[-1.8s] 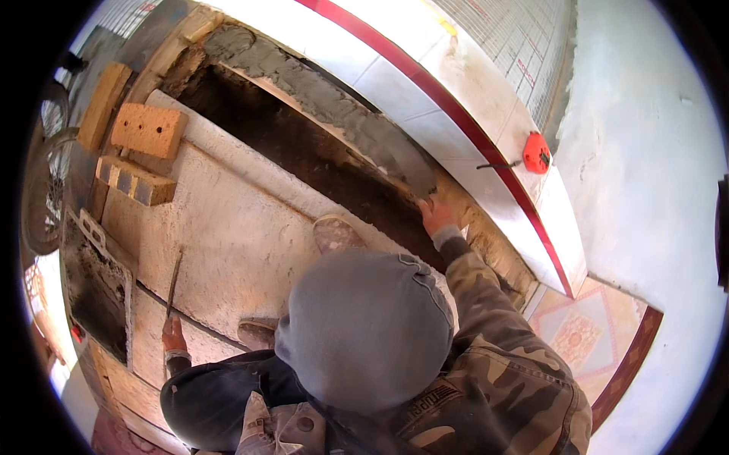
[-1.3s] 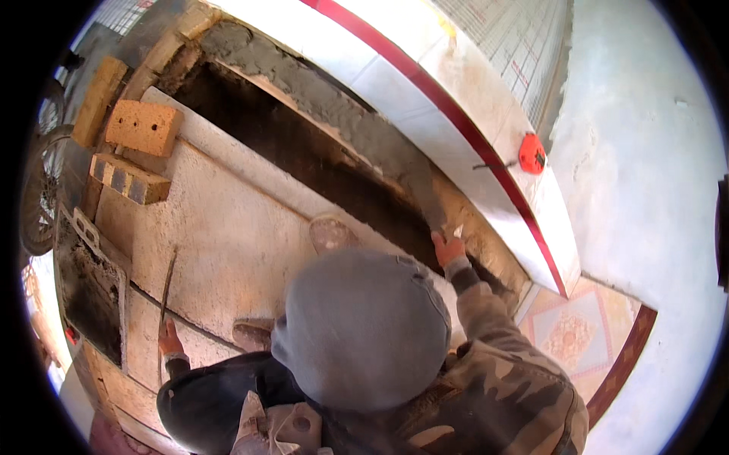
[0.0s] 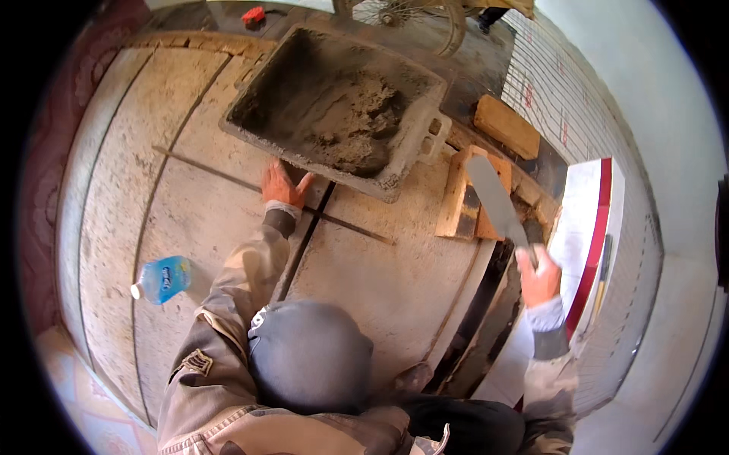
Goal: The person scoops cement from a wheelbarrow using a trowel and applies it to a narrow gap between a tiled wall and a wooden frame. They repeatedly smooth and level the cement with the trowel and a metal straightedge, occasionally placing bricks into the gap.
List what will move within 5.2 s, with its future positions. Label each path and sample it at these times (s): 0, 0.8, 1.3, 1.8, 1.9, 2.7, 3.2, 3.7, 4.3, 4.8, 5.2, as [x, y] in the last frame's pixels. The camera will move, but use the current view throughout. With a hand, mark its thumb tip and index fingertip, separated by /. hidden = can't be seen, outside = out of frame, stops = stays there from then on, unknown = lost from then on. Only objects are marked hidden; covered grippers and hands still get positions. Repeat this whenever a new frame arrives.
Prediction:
steel trowel with a long blade: [501, 210] [377, 134] [330, 141] [293, 121] [291, 116] [481, 416] [432, 412] [439, 398] [427, 414] [426, 409] [420, 417]
left hand: [308, 174]/[275, 156] [324, 182]/[291, 164] [325, 188]/[299, 172] [323, 188]/[297, 169] [321, 184]/[295, 165] [283, 160]/[273, 138] [279, 193]/[276, 173] [282, 208]/[278, 189] [270, 202]/[264, 182] [266, 194]/[263, 167] [277, 200]/[274, 174]
right hand: [520, 252]/[527, 259] [401, 137]/[420, 133] [347, 153]/[367, 155] [315, 122]/[332, 133] [318, 119]/[332, 133] [475, 430]/[476, 435] [423, 428]/[425, 431] [422, 410]/[416, 415] [410, 422]/[411, 426] [408, 418]/[404, 422] [406, 421]/[410, 427]

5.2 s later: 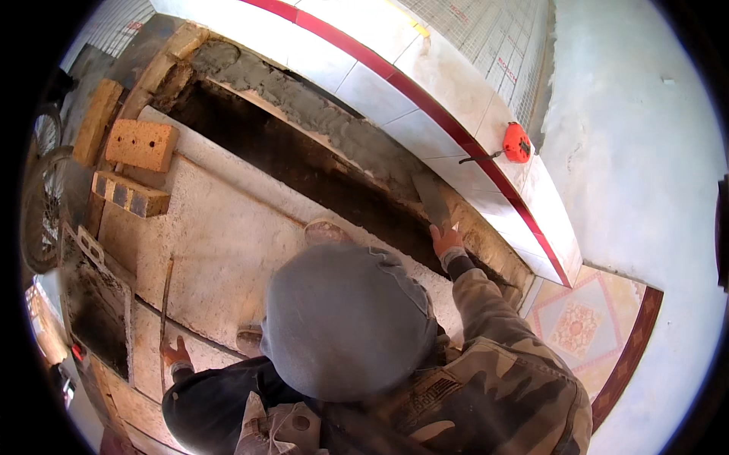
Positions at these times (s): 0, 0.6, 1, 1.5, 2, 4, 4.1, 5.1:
steel trowel with a long blade: [433, 202] [440, 226] hidden hidden hidden hidden hidden hidden
rusty steel rod: [279, 209] [279, 209] [279, 209] [279, 209] [257, 194] [303, 100] [290, 96] [292, 89]
rusty steel rod: [163, 318] [163, 318] [163, 318] [163, 318] [166, 333] [152, 300] [152, 301] [153, 293]
left hand: [179, 334]/[164, 334] [175, 333]/[159, 331] [176, 333]/[160, 332] [179, 334]/[164, 334] [171, 322]/[164, 314] [154, 302]/[155, 298] stops
right hand: [431, 223]/[444, 217] [437, 270]/[445, 275] [435, 261]/[443, 267] [418, 254]/[427, 256] [298, 209]/[302, 190] [297, 103]/[302, 100] [293, 103]/[298, 100] [298, 95]/[298, 96]

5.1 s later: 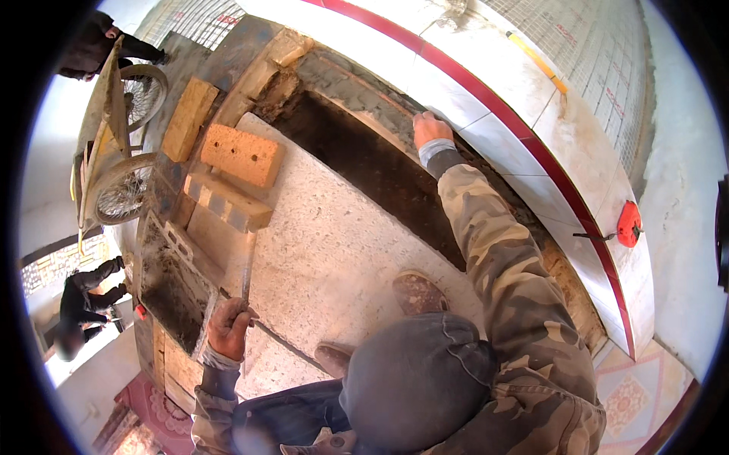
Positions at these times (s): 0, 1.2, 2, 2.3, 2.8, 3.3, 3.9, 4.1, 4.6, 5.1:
rusty steel rod: [415, 116] [390, 92] [383, 91] [427, 132] stops
rusty steel rod: [245, 305] [249, 312] [253, 315] [251, 308] [247, 292] [273, 293] [289, 298] [354, 199] [415, 149] [423, 149]
left hand: [245, 315]/[247, 306] [253, 315]/[256, 310] [262, 316]/[265, 310] [253, 314]/[256, 307] [251, 297]/[253, 286] [274, 302]/[278, 294] [399, 290]/[392, 286] [442, 262]/[443, 252] [386, 200]/[381, 193] [380, 181]/[371, 184]
right hand: [420, 123]/[421, 124] [388, 93]/[391, 96] [380, 93]/[384, 94] [414, 172]/[423, 171] [474, 170]/[474, 169] [449, 179]/[451, 177] [422, 293]/[423, 280] [461, 268]/[462, 260] [486, 218]/[491, 215] [492, 214]/[497, 209]

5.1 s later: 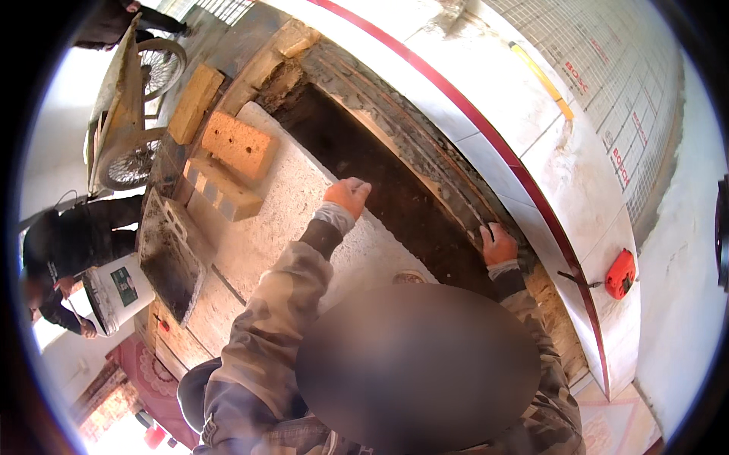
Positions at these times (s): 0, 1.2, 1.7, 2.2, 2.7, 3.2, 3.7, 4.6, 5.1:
rusty steel rod: [421, 154] [413, 150] [398, 138] [397, 135] [429, 161] [418, 164] [423, 164] [403, 140] [397, 138]
left hand: [369, 184]/[362, 184] [372, 107]/[354, 113] [375, 112]/[365, 116] [372, 107]/[362, 113] [364, 102]/[351, 106] [352, 103]/[344, 109] [361, 107]/[347, 110] [377, 109]/[364, 124] [378, 108]/[363, 122]

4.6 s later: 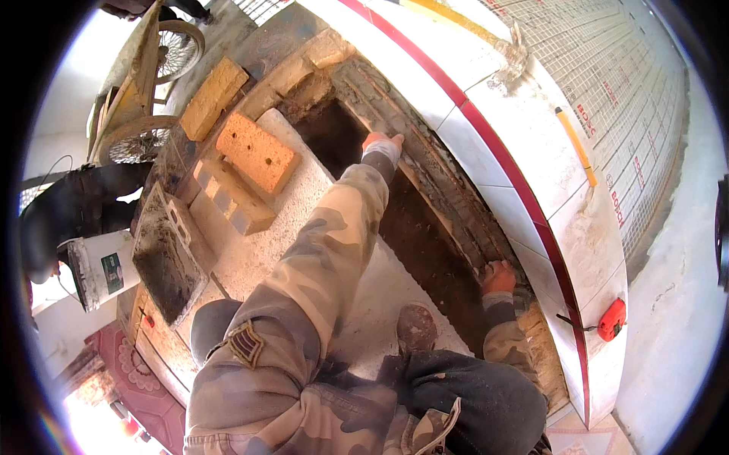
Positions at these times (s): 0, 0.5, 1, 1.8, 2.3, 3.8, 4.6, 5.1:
steel trowel with a long blade: hidden hidden hidden hidden hidden [447, 382] [497, 299] [495, 296]
rusty steel rod: [431, 176] [425, 172] [424, 174] [449, 199] stops
orange brick with three holes: [257, 152] [257, 152] [259, 150] [358, 113] [360, 115] [317, 215] stops
left hand: [402, 137]/[386, 149] [404, 136]/[385, 147] [269, 122]/[223, 141] [364, 128]/[365, 82] [364, 126]/[373, 87] [314, 223]/[319, 184] [440, 199]/[445, 162] unknown
right hand: [488, 268]/[491, 265] [489, 268]/[492, 265] [489, 267]/[494, 266] [468, 294]/[471, 295] [474, 292]/[477, 293] [425, 410]/[436, 411] [479, 339]/[481, 347] [483, 328]/[485, 338]

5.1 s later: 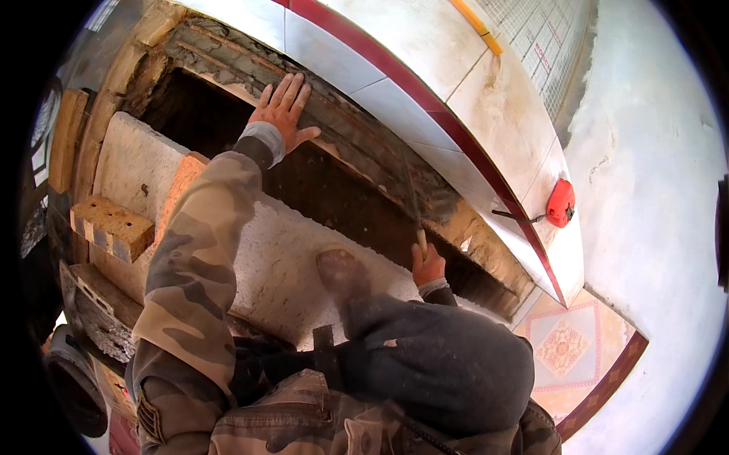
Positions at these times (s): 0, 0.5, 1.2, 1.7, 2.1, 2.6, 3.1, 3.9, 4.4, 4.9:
steel trowel with a long blade: [413, 205] [413, 195] [405, 205] [406, 198] [416, 192] [303, 71] [239, 45] [230, 51] [236, 56] [236, 56]
right hand: [414, 243]/[421, 251] [413, 241]/[420, 249] [410, 242]/[418, 247] [409, 239]/[416, 243] [411, 225]/[419, 227] [347, 134]/[358, 140] [269, 78]/[285, 84] [266, 80]/[286, 76] [274, 83]/[294, 78] [275, 82]/[293, 78]

